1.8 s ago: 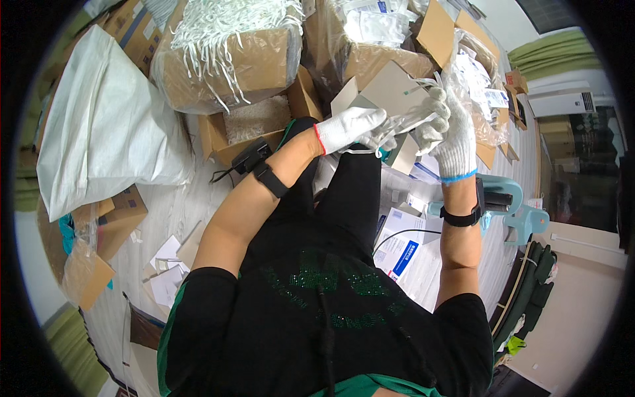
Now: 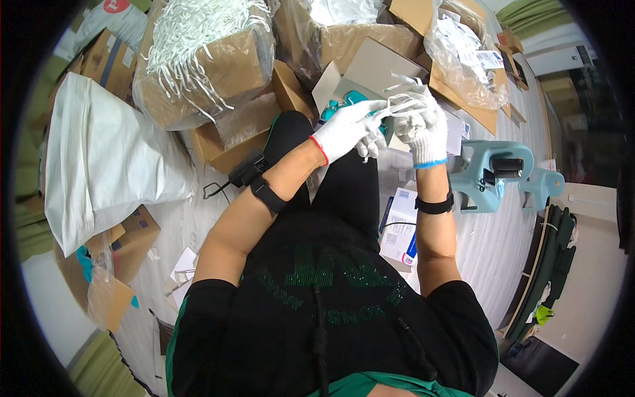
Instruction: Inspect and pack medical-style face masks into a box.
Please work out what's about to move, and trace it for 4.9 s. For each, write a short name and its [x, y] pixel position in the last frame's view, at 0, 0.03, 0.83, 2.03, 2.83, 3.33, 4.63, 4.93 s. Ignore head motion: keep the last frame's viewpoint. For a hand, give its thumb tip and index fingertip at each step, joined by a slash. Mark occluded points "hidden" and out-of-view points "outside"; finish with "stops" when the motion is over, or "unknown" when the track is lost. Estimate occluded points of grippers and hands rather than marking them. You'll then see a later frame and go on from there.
bundle of white mask straps: [399, 102] [400, 103] [396, 112] [367, 131] [357, 141] [370, 175] [421, 144] [412, 143]
left hand: [377, 116]/[385, 108] [379, 115]/[386, 108] [339, 101]/[336, 100] [365, 111]/[363, 109] [360, 154]/[353, 159] [374, 191]/[361, 201] [385, 163]/[386, 173] [408, 172]/[399, 180]
right hand: [421, 87]/[419, 90] [420, 87]/[419, 91] [425, 106]/[425, 116] [369, 107]/[364, 117] [362, 137]/[357, 156] [369, 182]/[364, 195] [441, 120]/[444, 133] [434, 120]/[432, 130]

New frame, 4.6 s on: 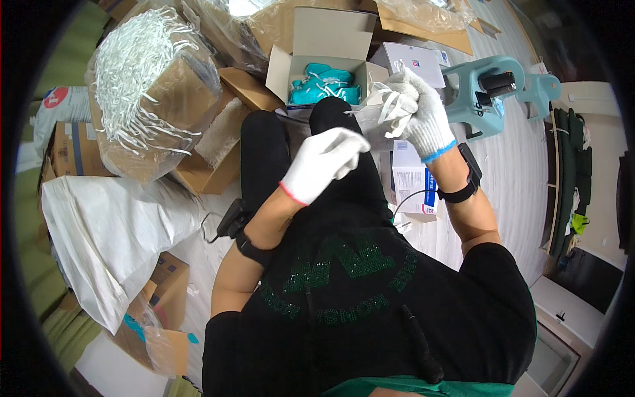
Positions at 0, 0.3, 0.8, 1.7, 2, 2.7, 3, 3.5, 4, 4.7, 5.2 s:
bundle of white mask straps: [392, 102] [379, 106] [363, 141] [400, 120] [389, 129] [373, 126] [366, 155] [393, 163] [301, 136] [267, 133] [100, 62]
left hand: [356, 141]/[363, 150] [386, 140]/[380, 151] [358, 156]/[353, 181] [396, 158]/[398, 158] [396, 149]/[391, 154] [387, 150]/[389, 154] [363, 178]/[353, 192] [219, 160]/[221, 170] [268, 116]/[308, 113] [264, 134]/[270, 133] [101, 45]/[121, 47]
right hand: [404, 68]/[412, 80] [394, 71]/[397, 83] [366, 171]/[363, 171] [417, 80]/[414, 94] [407, 87]/[401, 110] [385, 95]/[383, 113] [360, 164]/[365, 165] [390, 162]/[399, 167] [317, 102]/[314, 114] [282, 135]/[264, 137] [346, 138]/[336, 144]

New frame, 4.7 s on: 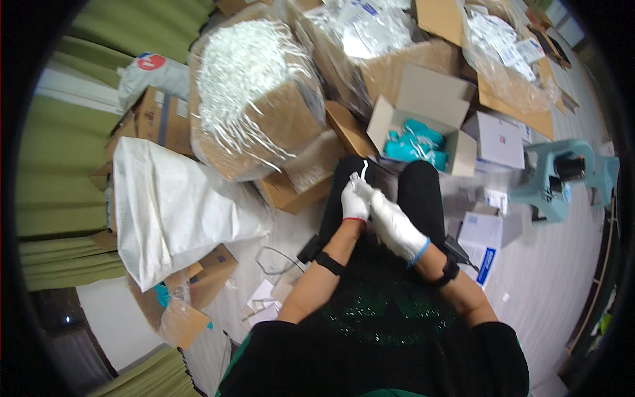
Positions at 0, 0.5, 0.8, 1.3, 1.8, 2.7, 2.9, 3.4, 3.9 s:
bundle of white mask straps: [359, 182] [210, 58] hidden hidden hidden hidden hidden hidden hidden
teal folded face mask: hidden hidden hidden hidden [400, 141] [416, 146] [418, 152] [391, 141] [382, 108]
teal folded face mask: hidden hidden hidden hidden hidden [450, 139] [456, 143] [438, 153] [438, 157]
left hand: [354, 178]/[360, 179] [214, 43]/[233, 50] [188, 47]/[186, 49] [370, 163]/[364, 155] [372, 156]/[365, 156] [401, 150]/[396, 145] [413, 148]/[412, 147] [392, 144]/[386, 139] [381, 130]/[376, 123]
right hand: [375, 192]/[358, 187] [427, 207]/[417, 209] [435, 205]/[426, 207] [443, 154]/[441, 151] [429, 160]/[421, 147] [454, 143]/[452, 145] [471, 145]/[466, 141] [458, 156]/[451, 159] [447, 171]/[447, 175]

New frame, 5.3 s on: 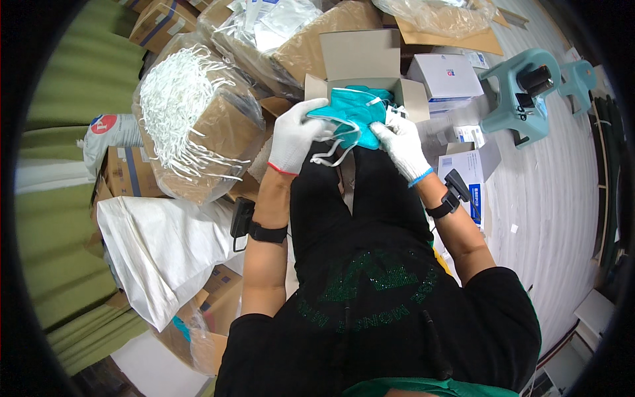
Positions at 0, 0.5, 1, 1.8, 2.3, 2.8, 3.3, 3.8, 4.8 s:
teal folded face mask: [332, 116] [359, 152] [320, 142] [332, 106] [325, 111] [360, 120] [277, 191] [323, 147] [333, 126]
teal folded face mask: [361, 111] [359, 101] [327, 104] hidden hidden hidden hidden hidden hidden
bundle of white mask straps: hidden hidden hidden hidden hidden [386, 100] [450, 67] [418, 72] [341, 91]
left hand: [320, 120]/[328, 108] [348, 128]/[340, 118] [322, 111]/[318, 102] [324, 105]/[326, 96] [326, 115]/[338, 112] [370, 121]/[370, 120] [272, 189]/[283, 185] [319, 162]/[333, 178] [340, 132]/[338, 123]
right hand: [373, 126]/[372, 127] [371, 127]/[365, 125] [397, 126]/[403, 109] [360, 115]/[365, 122] [353, 123]/[355, 133] [377, 90]/[379, 91] [432, 57]/[429, 61] [343, 142]/[322, 134] [333, 94]/[328, 99]

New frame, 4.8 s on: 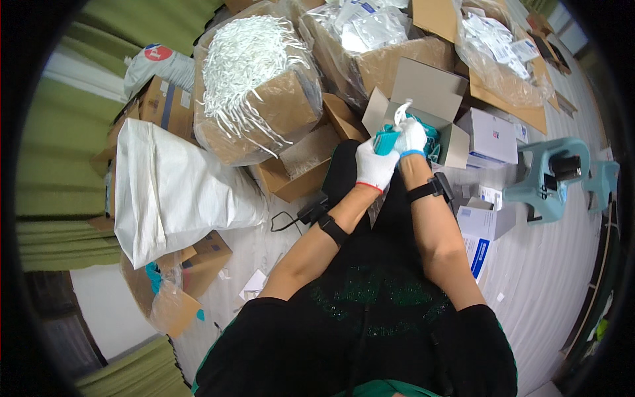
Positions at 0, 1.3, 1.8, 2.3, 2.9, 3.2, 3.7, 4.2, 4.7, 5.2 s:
bundle of white mask straps: [403, 114] [415, 129] [398, 121] [412, 106] [389, 154] [390, 160] [394, 165] [409, 241] [448, 214] [471, 171]
left hand: [394, 148]/[395, 139] [257, 157]/[256, 143] [386, 136]/[369, 107] [396, 152]/[403, 164] [377, 170]/[375, 170] [377, 171]/[375, 173] [376, 169]/[373, 168] [378, 248]/[372, 251] [323, 240]/[312, 238] [393, 172]/[404, 177]
right hand: [395, 114]/[389, 116] [423, 100]/[413, 107] [413, 83]/[401, 88] [419, 88]/[406, 89] [389, 166]/[391, 161] [400, 163]/[402, 156] [391, 173]/[393, 167] [402, 234]/[431, 235] [445, 202]/[456, 210] [482, 120]/[490, 143]

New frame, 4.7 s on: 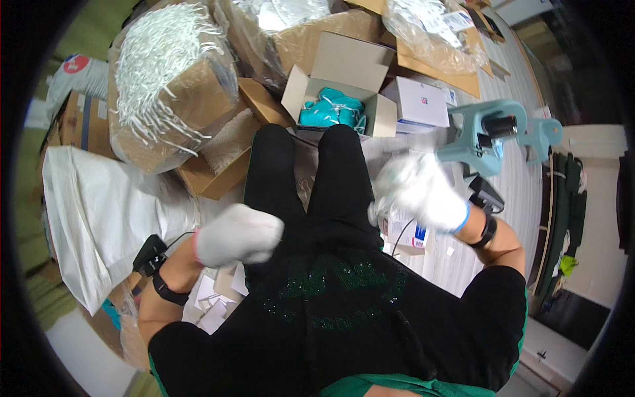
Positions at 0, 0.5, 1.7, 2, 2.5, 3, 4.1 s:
bundle of white mask straps: [391, 194] [408, 144] [379, 270] [417, 154] [309, 145] [227, 144] hidden
left hand: [261, 245]/[248, 244] [322, 155]/[335, 158] [325, 285]/[310, 282] [213, 172]/[215, 181] [319, 157]/[298, 134] [225, 143]/[234, 148] [291, 136]/[281, 120]
right hand: [387, 181]/[399, 188] [418, 91]/[428, 114] [371, 278]/[378, 264] [403, 150]/[406, 161] [325, 120]/[298, 136] [307, 159]/[282, 169] [340, 116]/[346, 110]

